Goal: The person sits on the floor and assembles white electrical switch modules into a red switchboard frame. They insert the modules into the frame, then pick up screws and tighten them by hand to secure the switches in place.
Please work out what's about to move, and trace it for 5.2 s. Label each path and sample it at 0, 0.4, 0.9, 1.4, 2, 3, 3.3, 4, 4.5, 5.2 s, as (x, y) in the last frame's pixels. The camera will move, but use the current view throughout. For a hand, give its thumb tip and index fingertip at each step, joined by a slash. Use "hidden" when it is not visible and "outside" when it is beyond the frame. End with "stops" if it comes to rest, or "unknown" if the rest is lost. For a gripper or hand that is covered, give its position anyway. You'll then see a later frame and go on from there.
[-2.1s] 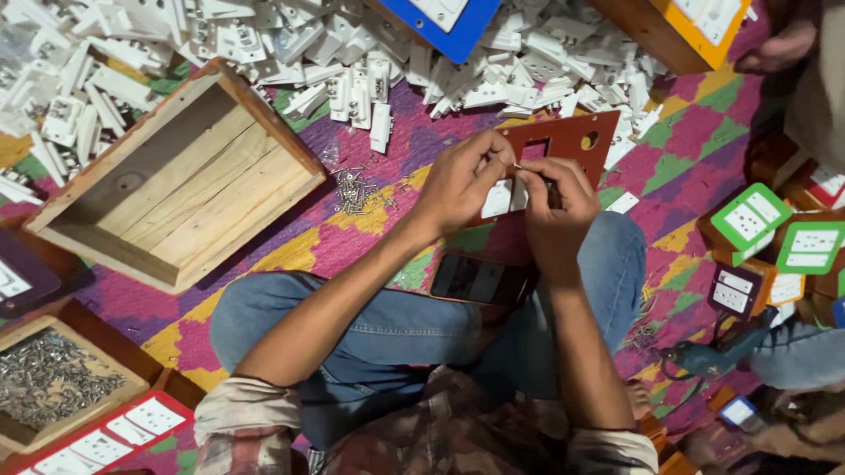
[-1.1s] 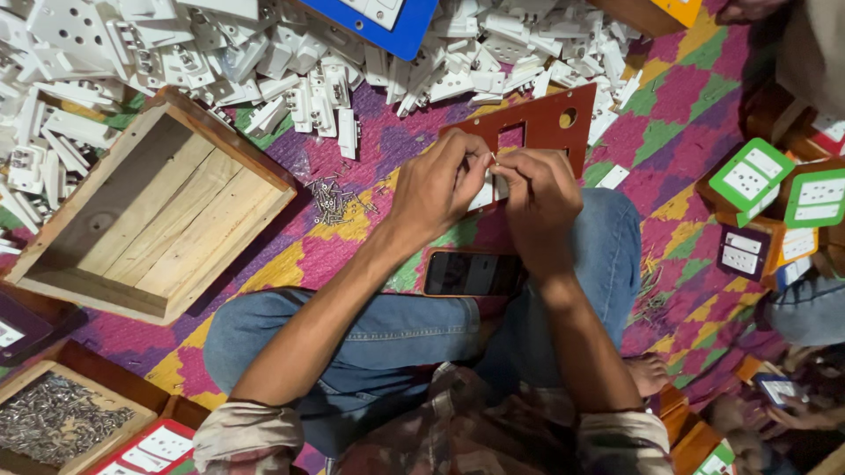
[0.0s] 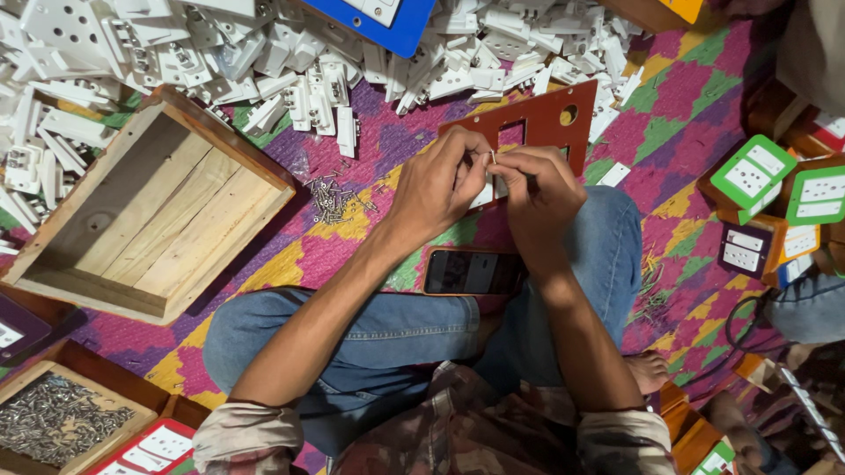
small metal screw with nut: (491, 157) (494, 151) hidden hidden (474, 166) (480, 154) (477, 154) hidden hidden hidden
left hand: (487, 160)/(480, 149) (486, 159)/(478, 143) (486, 164)/(478, 154) (469, 155)/(466, 165) (469, 144)/(464, 187) (477, 143)/(467, 183) (471, 135)/(458, 183) (488, 148)/(474, 148) (490, 159)/(486, 172) (474, 178)/(471, 180)
right hand: (496, 158)/(505, 157) (500, 156)/(509, 152) (497, 157)/(499, 150) (479, 167)/(486, 161) (480, 167)/(486, 162) (483, 164)/(493, 156) (491, 161)/(499, 155) (456, 186)/(452, 179) (491, 167)/(490, 159) (538, 202)/(533, 201)

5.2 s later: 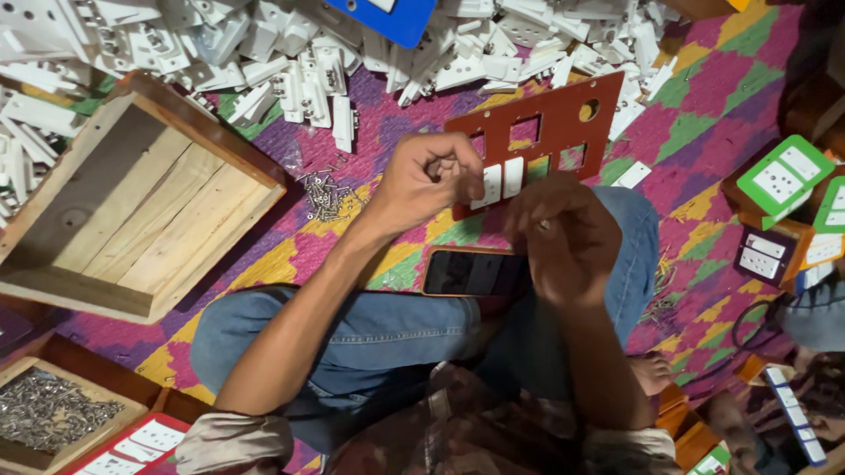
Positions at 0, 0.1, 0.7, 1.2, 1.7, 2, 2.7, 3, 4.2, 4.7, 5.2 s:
handful of small metal screws: (437, 170) (438, 169) (439, 169) (440, 170) (433, 165) (431, 158) (432, 148) hidden hidden hidden hidden
left hand: (478, 183)/(474, 185) (480, 181)/(472, 186) (484, 188)/(474, 186) (480, 185)/(473, 187) (476, 190)/(462, 186) (470, 184)/(457, 179) (473, 173)/(460, 168) (478, 154)/(461, 150) (481, 124)/(462, 128) (487, 123)/(468, 127) (488, 120)/(469, 125)
right hand: (545, 217)/(539, 215) (546, 223)/(543, 220) (548, 260)/(546, 257) (631, 366)/(603, 344) (704, 381)/(668, 353) (744, 403)/(706, 372) (726, 410)/(701, 381) (713, 433)/(690, 392) (673, 443)/(664, 409) (704, 444)/(701, 410) (699, 459)/(702, 423)

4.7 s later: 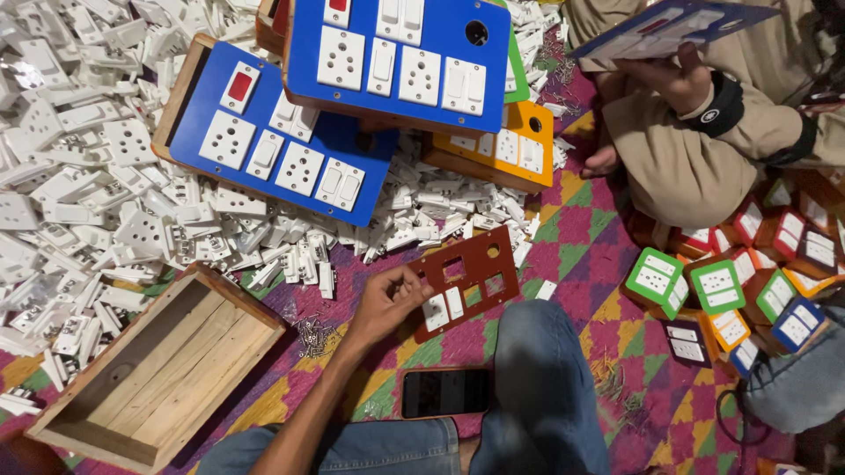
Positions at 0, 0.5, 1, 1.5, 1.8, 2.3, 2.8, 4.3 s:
left hand: (427, 290)/(418, 296) (426, 288)/(416, 295) (425, 290)/(412, 300) (423, 293)/(415, 293) (420, 284)/(412, 292) (404, 283)/(395, 295) (383, 271)/(399, 283) (396, 277)/(396, 274)
right hand: (518, 397)/(510, 378) (511, 401)/(502, 377) (297, 376)/(274, 359) (370, 373)/(354, 369) (431, 327)/(428, 318) (442, 342)/(442, 334) (456, 348)/(458, 338) (461, 317)/(461, 313)

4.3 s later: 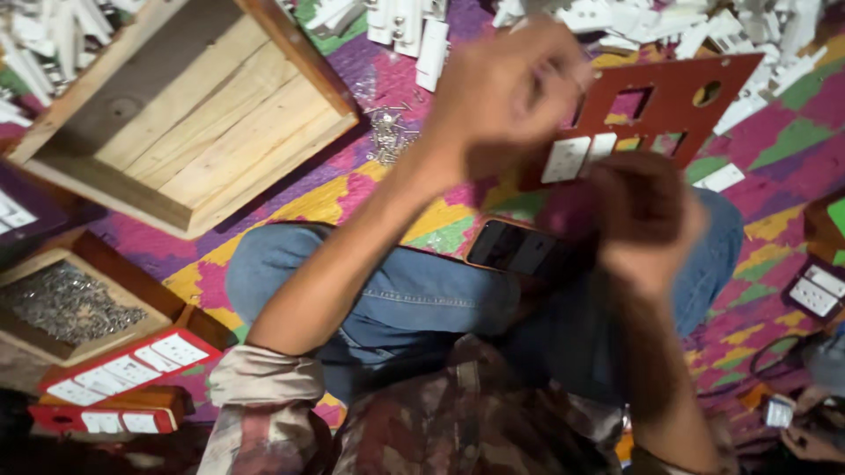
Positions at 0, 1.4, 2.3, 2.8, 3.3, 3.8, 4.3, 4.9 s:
left hand: (571, 81)/(571, 71) (622, 165)/(614, 155) (622, 152)/(614, 142) (608, 147)/(594, 158) (612, 147)/(596, 162) (604, 135)/(579, 167) (610, 139)/(593, 151) (601, 142)/(584, 156)
right hand: (601, 178)/(608, 172) (644, 159)/(647, 147) (640, 146)/(645, 138) (643, 146)/(643, 152) (639, 156)/(639, 153) (624, 151)/(628, 148) (614, 155)/(621, 154) (603, 155)/(610, 149)

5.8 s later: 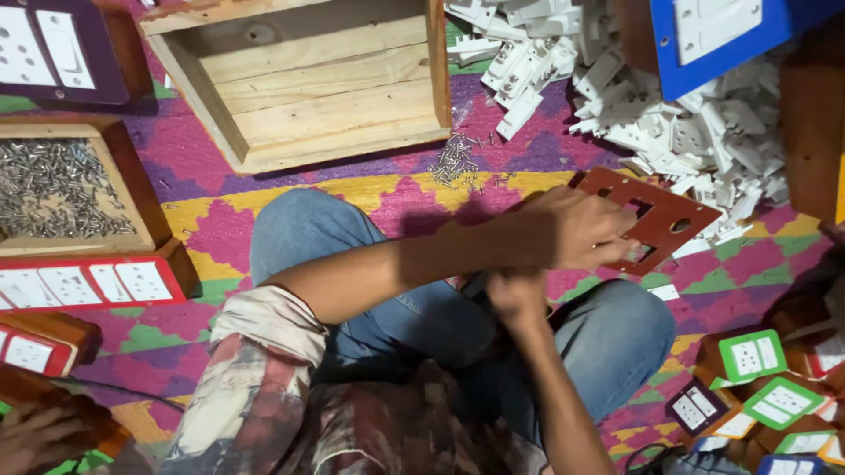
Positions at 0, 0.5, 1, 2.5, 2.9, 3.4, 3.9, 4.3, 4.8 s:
left hand: (632, 250)/(618, 230) (631, 253)/(598, 233) (636, 265)/(597, 240) (647, 226)/(643, 221) (647, 222)/(642, 215) stops
right hand: (486, 252)/(493, 233) (482, 188)/(492, 170) (476, 141)/(486, 134) (651, 244)/(656, 238) (658, 243)/(669, 232) (659, 237)/(662, 227) (660, 239)/(662, 234) (658, 238)/(657, 231) (647, 239)/(653, 229)

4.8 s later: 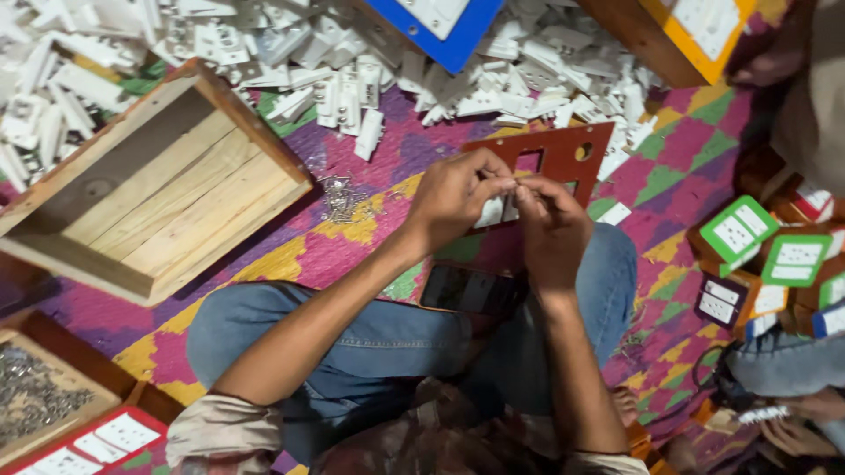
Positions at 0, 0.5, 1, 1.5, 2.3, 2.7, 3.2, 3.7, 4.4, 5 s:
small metal screw: hidden hidden hidden hidden hidden hidden (383, 208) (381, 201) (526, 178) (512, 175)
left hand: (508, 181)/(502, 179) (501, 176)/(492, 174) (498, 166)/(476, 169) (504, 164)/(483, 165) (326, 119)/(343, 138) (362, 118)/(371, 132) (373, 123)/(381, 134) (389, 128)/(394, 136) (513, 186)/(515, 169) (505, 172)/(511, 168)
right hand: (520, 193)/(521, 182) (510, 194)/(514, 184) (434, 242)/(438, 231) (412, 247)/(408, 229) (384, 221)/(376, 203) (374, 214)/(376, 204) (386, 211)/(388, 204) (388, 207)/(387, 197) (540, 184)/(536, 176) (518, 182)/(522, 177)

